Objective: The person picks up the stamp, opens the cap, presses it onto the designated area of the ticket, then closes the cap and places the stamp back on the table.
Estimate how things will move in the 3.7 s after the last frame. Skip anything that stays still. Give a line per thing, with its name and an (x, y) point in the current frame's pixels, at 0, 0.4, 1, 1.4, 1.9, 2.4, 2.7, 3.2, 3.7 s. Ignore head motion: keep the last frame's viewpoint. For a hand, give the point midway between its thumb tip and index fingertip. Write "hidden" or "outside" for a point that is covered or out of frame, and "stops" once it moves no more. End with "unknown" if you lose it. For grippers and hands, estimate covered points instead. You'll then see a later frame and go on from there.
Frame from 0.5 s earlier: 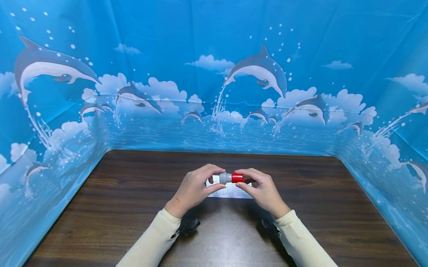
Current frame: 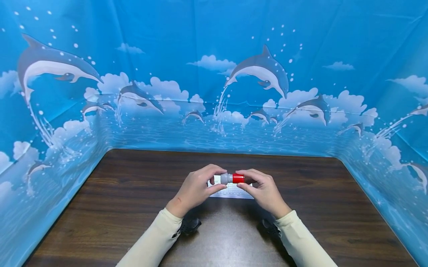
red-handled stamp: (237, 178) (237, 180) (237, 179) (237, 179) (237, 179) (237, 177) (238, 177) (249, 168) (260, 160)
translucent gray stamp cap: (224, 179) (224, 178) (224, 179) (224, 178) (224, 179) (225, 177) (224, 176) (238, 167) (255, 166)
left hand: (221, 181) (222, 180) (222, 181) (222, 180) (222, 181) (222, 180) (223, 177) (212, 179) (209, 189)
right hand: (231, 181) (232, 182) (232, 181) (231, 181) (231, 181) (231, 180) (232, 179) (246, 169) (256, 158)

